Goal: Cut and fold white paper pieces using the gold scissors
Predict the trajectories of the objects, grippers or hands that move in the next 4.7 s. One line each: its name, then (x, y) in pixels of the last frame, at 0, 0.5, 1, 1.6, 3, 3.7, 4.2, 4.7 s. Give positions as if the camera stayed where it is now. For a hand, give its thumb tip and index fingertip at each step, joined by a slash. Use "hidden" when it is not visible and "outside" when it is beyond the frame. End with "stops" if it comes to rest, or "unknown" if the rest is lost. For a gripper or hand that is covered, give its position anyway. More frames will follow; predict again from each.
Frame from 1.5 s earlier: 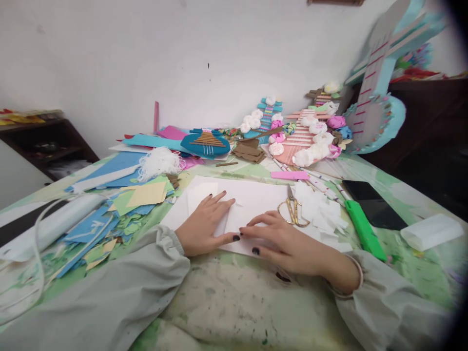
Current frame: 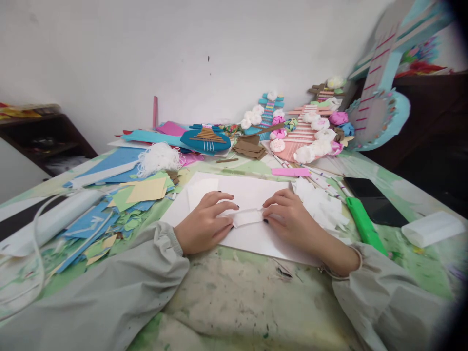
left hand: (231, 224)/(234, 228) (231, 217)/(235, 221) (231, 227)/(234, 226) (228, 219)/(230, 222) (226, 218)/(228, 220) stops

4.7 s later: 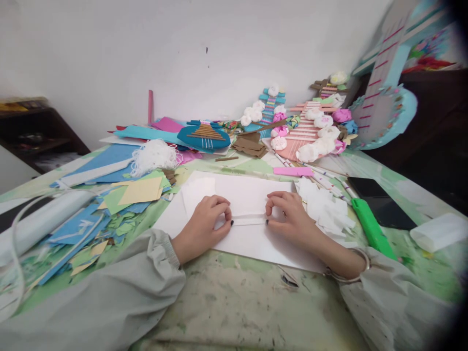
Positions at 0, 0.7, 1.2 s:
left hand: (227, 221)/(230, 222) (229, 224)/(238, 227) (235, 236)/(238, 231)
right hand: (272, 220)/(266, 218) (272, 217)/(262, 220) (264, 230)/(254, 227)

